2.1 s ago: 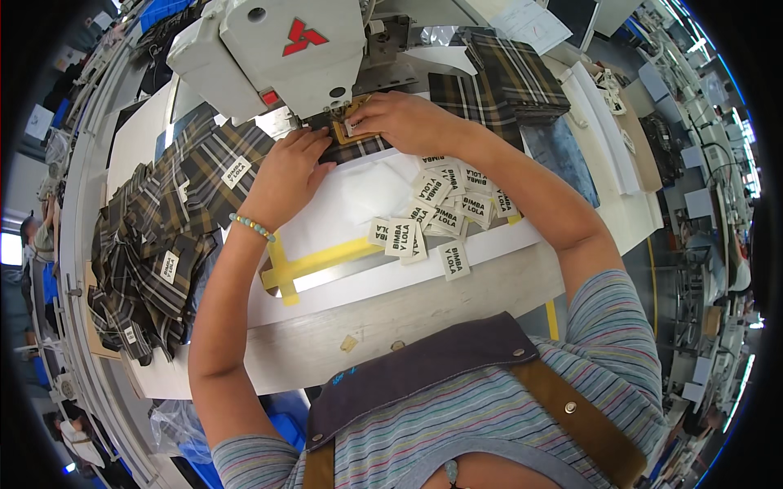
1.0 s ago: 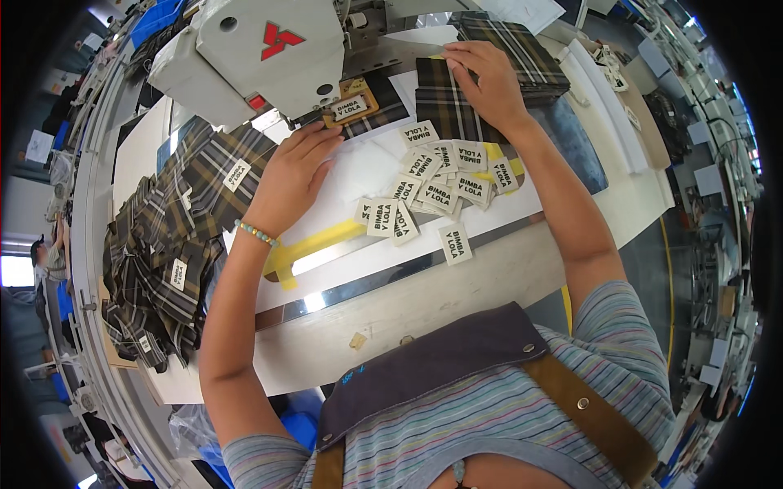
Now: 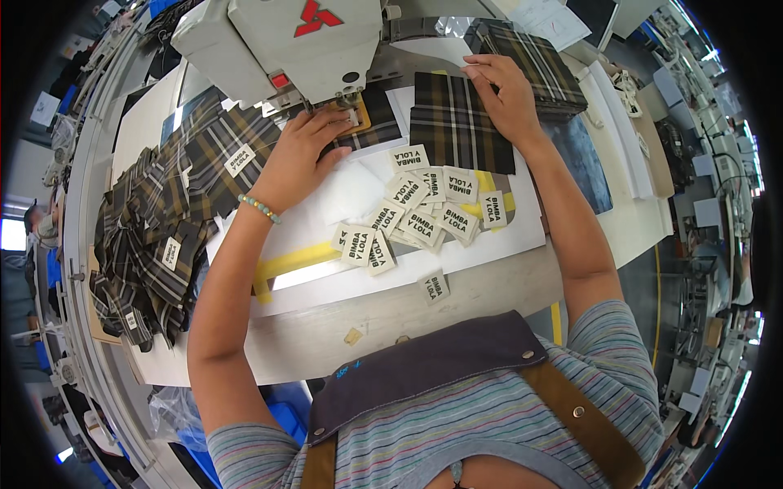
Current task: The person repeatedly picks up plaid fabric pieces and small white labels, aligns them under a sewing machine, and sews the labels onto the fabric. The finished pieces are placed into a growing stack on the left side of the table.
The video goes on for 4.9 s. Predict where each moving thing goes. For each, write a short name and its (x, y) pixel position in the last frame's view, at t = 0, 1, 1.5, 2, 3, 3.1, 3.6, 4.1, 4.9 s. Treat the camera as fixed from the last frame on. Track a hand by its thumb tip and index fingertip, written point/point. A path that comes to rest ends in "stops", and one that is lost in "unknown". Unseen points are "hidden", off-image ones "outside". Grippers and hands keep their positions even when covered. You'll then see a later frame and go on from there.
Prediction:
plaid fabric piece: (372, 122) (344, 123) (353, 127) (357, 129) (259, 149) stops
white printed label: (350, 117) (260, 154) stops
white printed label: (434, 286) (434, 286) (434, 286) (434, 286) hidden hidden (471, 278) (471, 217) hidden
left hand: (343, 151)/(347, 125) (292, 151)/(290, 125) (318, 150)/(307, 127) (322, 147)/(314, 142) (348, 226)/(358, 184) (395, 270)/(410, 193) (420, 240)/(442, 188) (423, 247)/(427, 163) (361, 160)/(365, 139)
right hand: (471, 74)/(467, 69) (410, 112)/(394, 95) (409, 129)/(400, 107) (415, 134)/(410, 128) (451, 302)/(444, 298) (451, 302)/(441, 295) (477, 311)/(466, 304) (481, 255)/(470, 238) (449, 175)/(446, 152)

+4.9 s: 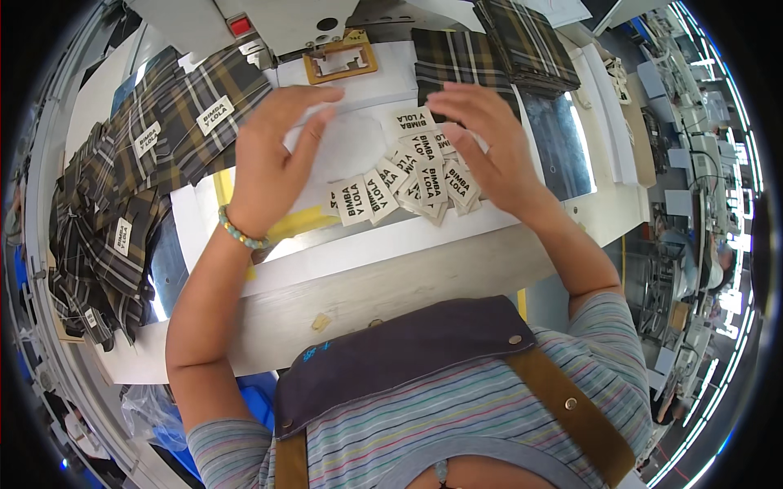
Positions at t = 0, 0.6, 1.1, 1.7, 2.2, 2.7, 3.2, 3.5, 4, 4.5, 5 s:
thin white backing sheet: hidden (349, 128) (363, 110) (362, 100) (426, 89) (407, 107) (360, 105) (371, 111) (360, 78) (350, 66) (366, 80)
left hand: (333, 118)/(338, 94) (330, 115)/(337, 102) (337, 121)/(332, 104) (333, 130)/(338, 102) (332, 183)/(350, 151) (353, 168)/(340, 128) (347, 113)/(349, 117) (337, 124)/(334, 118) (348, 147)/(346, 111) (360, 139)/(354, 100) (362, 141)/(356, 101)
right hand: (435, 139)/(432, 113) (357, 127)/(354, 120) (366, 99)/(364, 94) (374, 97)/(376, 98) (438, 87)/(438, 93) (417, 98)/(406, 93) (393, 94)/(386, 99) (396, 102)/(398, 106) (388, 75)/(393, 73) (380, 66)/(382, 66) (394, 77)/(391, 75)

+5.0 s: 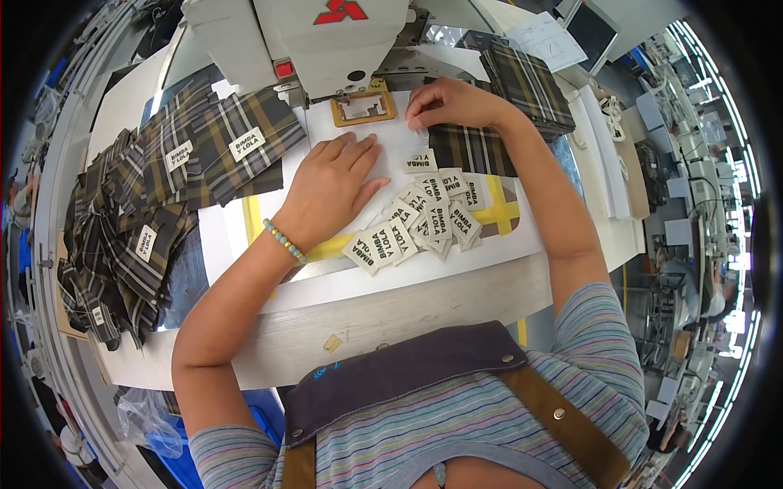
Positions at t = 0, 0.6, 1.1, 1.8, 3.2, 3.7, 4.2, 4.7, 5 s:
plaid fabric piece: (469, 137) (469, 137) (469, 137) (469, 137) (457, 109) (437, 117) (365, 115) (357, 122) (357, 122)
thin white backing sheet: (384, 126) (369, 110) (365, 113) (365, 112) (366, 111) (366, 111) hidden hidden hidden
left hand: (379, 181)/(376, 145) (374, 177)/(366, 140) (365, 174)/(358, 135) (381, 182)/(363, 127) (404, 174)/(423, 148) (389, 162)/(400, 149) (328, 157)/(330, 152) (301, 181)/(312, 152) (300, 181)/(313, 152)
right hand: (409, 124)/(406, 121) (402, 107)/(402, 103) (384, 169)/(378, 124) (377, 168)/(376, 125) (470, 142)/(468, 131) (480, 157)/(476, 148) (420, 136)/(412, 127) (422, 161)/(411, 130) (429, 152)/(416, 122)

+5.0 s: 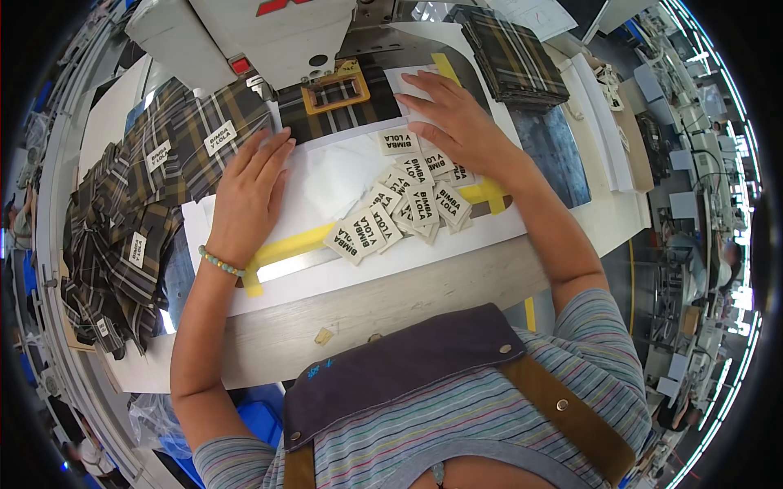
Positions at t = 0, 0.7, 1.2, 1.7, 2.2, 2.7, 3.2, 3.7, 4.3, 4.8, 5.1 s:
white printed label: (398, 142) (398, 142) (398, 142) (398, 142) (398, 141) (368, 119) (357, 153) (358, 101) (339, 99) stops
left hand: (281, 173)/(290, 143) (273, 178)/(293, 140) (273, 178)/(295, 140) (271, 175)/(287, 143) (270, 174)/(282, 148) (371, 155)/(365, 132) (350, 166)/(349, 151) (308, 129)/(303, 112) (321, 145)/(323, 124) (329, 147)/(329, 110) (326, 147)/(329, 108)
right hand: (413, 131)/(396, 101) (415, 139)/(395, 109) (410, 144)/(397, 119) (506, 62)/(503, 44) (413, 134)/(414, 126) (381, 131)/(384, 131) (370, 159)/(363, 146) (373, 90)/(377, 91) (351, 84)/(356, 85) (352, 86)/(357, 81) (365, 91)/(354, 88)

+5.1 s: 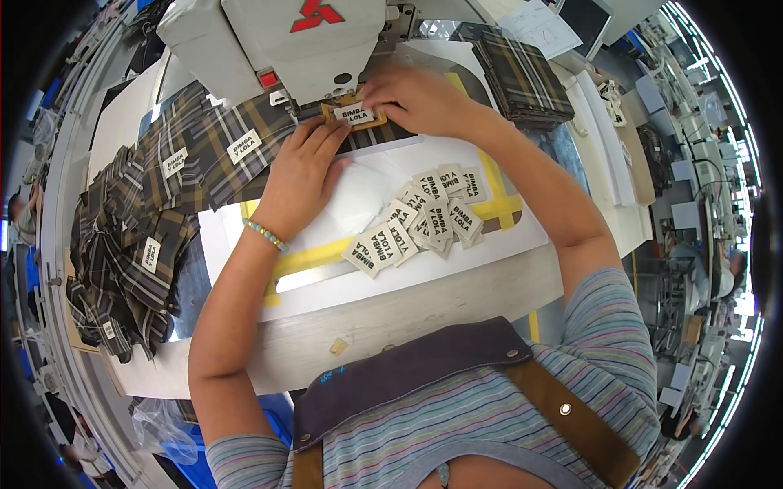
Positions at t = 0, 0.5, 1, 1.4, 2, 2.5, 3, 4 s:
plaid fabric piece: (357, 130) (351, 133) (346, 135) (341, 137) (340, 139) (333, 126) (355, 118) (353, 129)
white printed label: (354, 115) (346, 117) (347, 116) (346, 117) (349, 118) (351, 110) (354, 103) (338, 119)
left hand: (343, 162)/(347, 125) (333, 155)/(335, 129) (325, 155)/(322, 129) (326, 159)/(323, 126) (321, 160)/(318, 128) (301, 156)/(301, 127) (297, 162)/(311, 136) (325, 155)/(337, 128)
right hand: (381, 109)/(370, 105) (371, 132)/(345, 125) (369, 128)/(344, 115) (362, 137)/(345, 123) (363, 137)/(346, 125) (364, 122)/(347, 112) (457, 77)/(450, 68) (445, 86)/(440, 76)

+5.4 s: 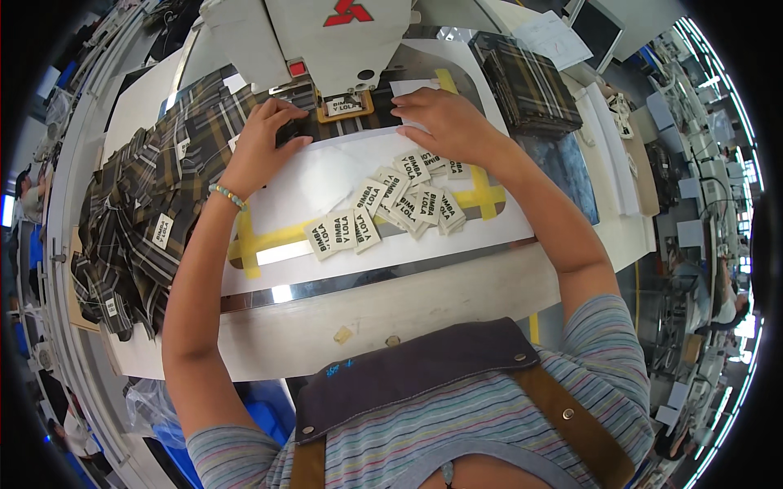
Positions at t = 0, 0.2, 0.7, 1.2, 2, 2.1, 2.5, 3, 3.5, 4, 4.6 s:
plaid fabric piece: (346, 120) (354, 124) (358, 122) (243, 132) (252, 133) stops
white printed label: (344, 104) (344, 104) (367, 126) (256, 145) (245, 141) stops
thin white backing sheet: hidden hidden hidden hidden (364, 176) (366, 167) (389, 154) (385, 108) (378, 114) stops
left hand: (304, 141)/(303, 116) (315, 144)/(309, 116) (331, 142)/(320, 139) (222, 175)/(212, 173) (246, 147)/(237, 117) (272, 145)/(269, 118) (382, 156)/(380, 149) (369, 170)/(374, 145) (375, 176)/(374, 137) (388, 179)/(377, 132) (397, 178)/(375, 125)
right hand: (403, 133)/(398, 116) (411, 137)/(408, 118) (399, 143)/(399, 138) (430, 147)/(428, 137) (370, 165)/(376, 159) (376, 156)/(385, 151) (404, 150)/(406, 151) (413, 114)/(414, 110) (421, 136)/(412, 116) (395, 157)/(385, 122) (398, 155)/(390, 123)

